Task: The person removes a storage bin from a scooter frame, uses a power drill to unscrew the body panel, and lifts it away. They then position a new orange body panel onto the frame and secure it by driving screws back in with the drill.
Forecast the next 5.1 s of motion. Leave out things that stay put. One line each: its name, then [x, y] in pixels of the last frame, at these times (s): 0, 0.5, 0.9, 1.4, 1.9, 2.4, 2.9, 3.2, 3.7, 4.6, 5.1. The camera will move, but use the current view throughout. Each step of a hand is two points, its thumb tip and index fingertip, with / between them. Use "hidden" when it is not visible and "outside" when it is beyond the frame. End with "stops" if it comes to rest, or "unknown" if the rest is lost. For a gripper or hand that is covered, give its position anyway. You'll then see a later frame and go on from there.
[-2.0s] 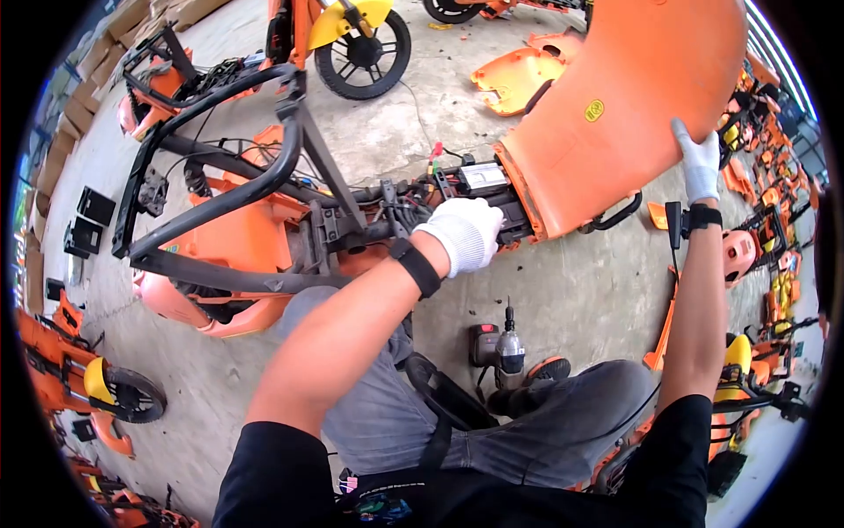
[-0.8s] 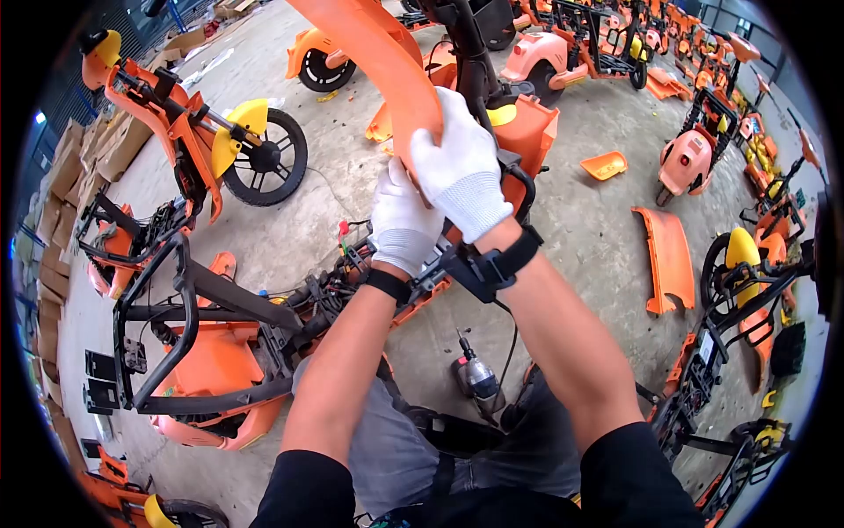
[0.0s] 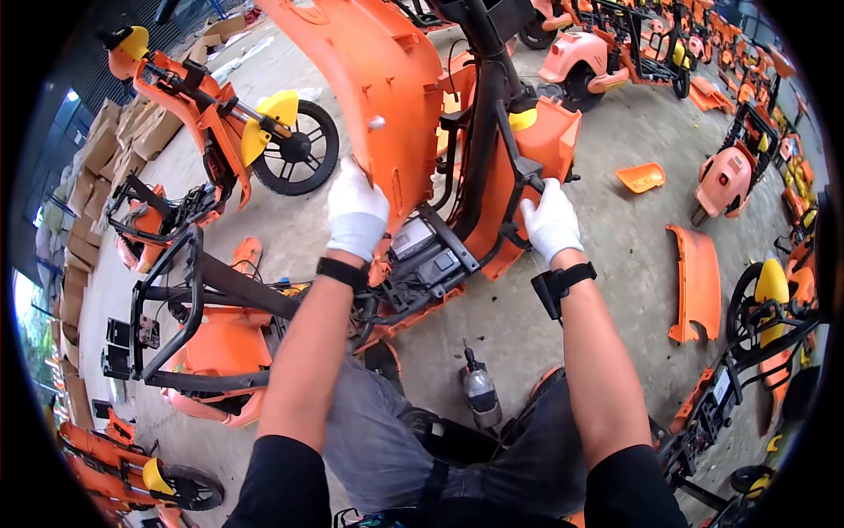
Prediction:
broad orange leg-shield panel: [382, 86] [368, 106] [354, 101] [341, 182] [376, 176] [388, 190] [385, 228] [388, 231] [404, 226] [404, 111] [404, 111]
left hand: [369, 175]/[360, 157] [314, 115]/[309, 105] [310, 40]/[303, 32] [270, 152]/[266, 152] [281, 186]/[283, 186] [289, 208]/[291, 205] [291, 235]/[296, 239] [294, 236]/[301, 243] [380, 271]/[372, 245] [372, 242]/[363, 223] [390, 231]/[385, 218]
right hand: [528, 198]/[546, 184] [541, 194]/[545, 188] [540, 194]/[544, 187] [540, 190]/[544, 186] [505, 181]/[527, 164] [465, 223]/[475, 219] [455, 242]/[458, 241] [447, 234]/[447, 231] [451, 219]/[457, 235] [408, 177]/[415, 180] [577, 161]/[577, 166]

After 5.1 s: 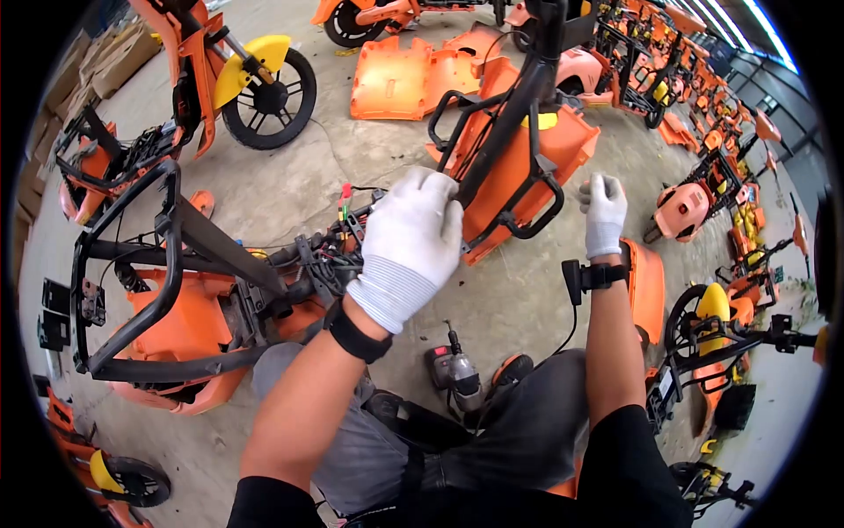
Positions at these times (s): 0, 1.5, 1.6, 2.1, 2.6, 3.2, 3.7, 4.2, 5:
curved orange front fairing panel: [525, 158] [525, 165] [523, 166] [510, 164] [504, 156] [494, 156] [470, 143] [451, 99] [456, 81]
left hand: [453, 201]/[450, 187] [460, 213]/[456, 196] [461, 215]/[456, 197] [464, 217]/[459, 201] [471, 218]/[464, 205] [485, 222]/[480, 210] [496, 237]/[491, 222] [456, 218]/[448, 205] [469, 226]/[462, 215]
right hand: [594, 171]/[590, 175] [526, 208]/[529, 211] [531, 202]/[535, 205] [530, 206]/[527, 210] [581, 138]/[580, 151] [571, 152]/[571, 157] [561, 156]/[558, 163] [516, 170]/[512, 187] [502, 165]/[504, 185]

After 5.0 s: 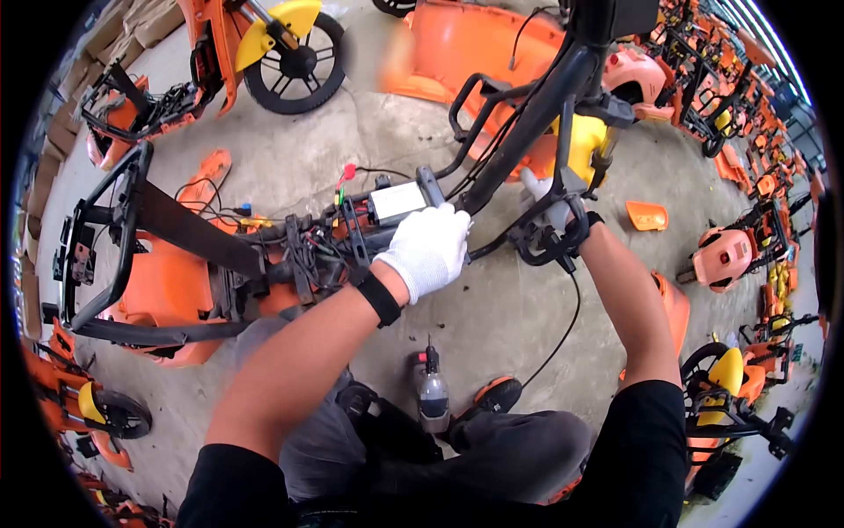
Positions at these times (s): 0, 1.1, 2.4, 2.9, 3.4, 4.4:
curved orange front fairing panel: [485, 63] [502, 164] [499, 140] [492, 139] [487, 134] [473, 146]
left hand: [461, 241]/[457, 227] [457, 171]/[442, 175] [538, 175]/[542, 174] [539, 174]/[539, 172] [519, 191]/[517, 177] [506, 204]/[519, 176]
right hand: [524, 170]/[524, 194] [566, 182]/[585, 178] [587, 153]/[567, 178] [574, 158]/[567, 163] [559, 174]/[550, 176] [537, 181]/[546, 191]

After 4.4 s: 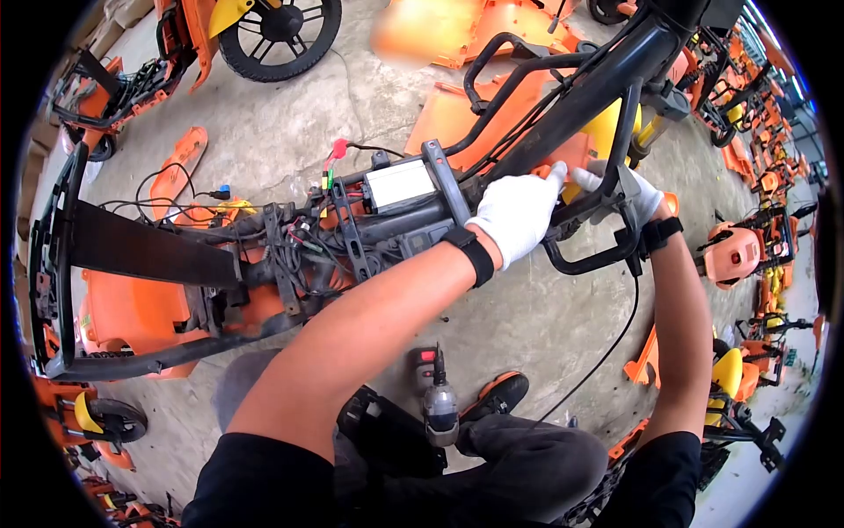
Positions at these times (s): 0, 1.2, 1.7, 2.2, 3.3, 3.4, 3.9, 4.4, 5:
curved orange front fairing panel: [498, 121] [508, 128] [488, 120] [460, 107] [445, 96] [447, 96] [445, 98] stops
left hand: [539, 198]/[554, 163] [436, 108]/[433, 113] [435, 125]/[433, 128] [452, 138]/[449, 138] [453, 145]/[448, 140] [451, 144]/[446, 139] [453, 147]/[449, 144] [438, 135]/[437, 134] [560, 142]/[527, 128]
right hand: [575, 171]/[581, 182] [534, 207]/[538, 210] [569, 144]/[548, 164] [560, 154]/[546, 149] [524, 204]/[528, 181] [524, 206]/[528, 184] [531, 163]/[517, 177] [576, 200]/[572, 190] [612, 226]/[589, 231]

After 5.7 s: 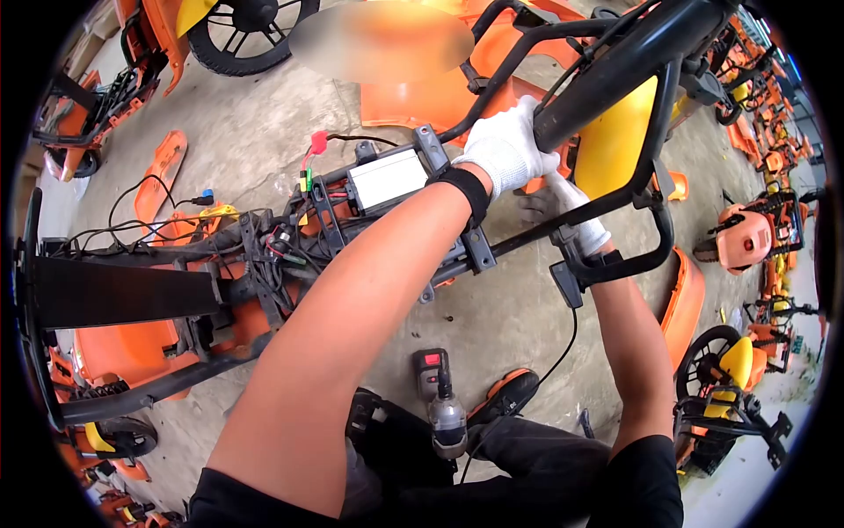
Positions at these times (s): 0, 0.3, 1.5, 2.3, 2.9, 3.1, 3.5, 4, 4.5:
curved orange front fairing panel: [435, 86] [443, 82] [445, 55] [474, 13] stops
left hand: [554, 159]/[529, 117] [554, 158]/[531, 110] [550, 149]/[529, 119] [545, 155]/[530, 120] [531, 159]/[508, 129] [509, 155]/[491, 143] [465, 180]/[450, 146] [361, 209]/[363, 170] [431, 424]/[428, 390]
right hand: [549, 162]/[533, 173] [533, 171]/[518, 169] [524, 134]/[509, 124] [505, 137]/[491, 129] [561, 239]/[555, 237] [590, 266]/[590, 261] [544, 348]/[551, 324] [420, 417]/[454, 380] [454, 433]/[493, 400]

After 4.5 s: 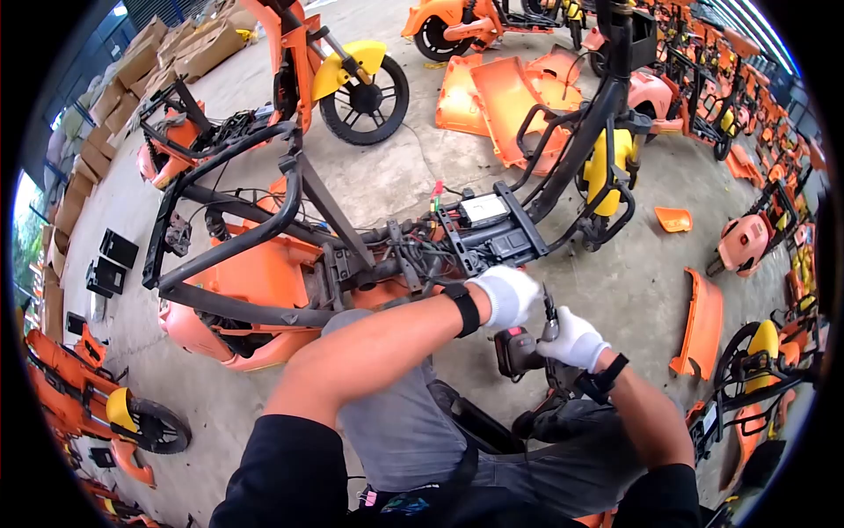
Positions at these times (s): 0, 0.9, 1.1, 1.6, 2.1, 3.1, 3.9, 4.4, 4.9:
grey cordless power drill: [534, 346] [574, 296] [566, 272] [590, 288] [619, 298] [671, 314] [670, 317] [661, 348] [635, 381]
black plastic storage bin: [475, 420] [475, 420] [475, 420] [475, 420] [475, 420] [486, 424] [478, 421] [494, 404] [508, 370]
left hand: [526, 313]/[522, 294] [585, 319]/[586, 285] [578, 296]/[576, 267] [588, 315]/[597, 265] [539, 317]/[537, 305] [481, 445]/[487, 442] [476, 454]/[472, 450] [497, 429]/[493, 425] [510, 403]/[511, 400]
right hand: [537, 343]/[559, 323] [625, 271]/[603, 274] [603, 304]/[586, 283] [584, 273]/[575, 264] [619, 271]/[617, 275] [681, 292]/[676, 307] [670, 282]/[663, 287] [664, 315]/[661, 310] [647, 345]/[640, 349]

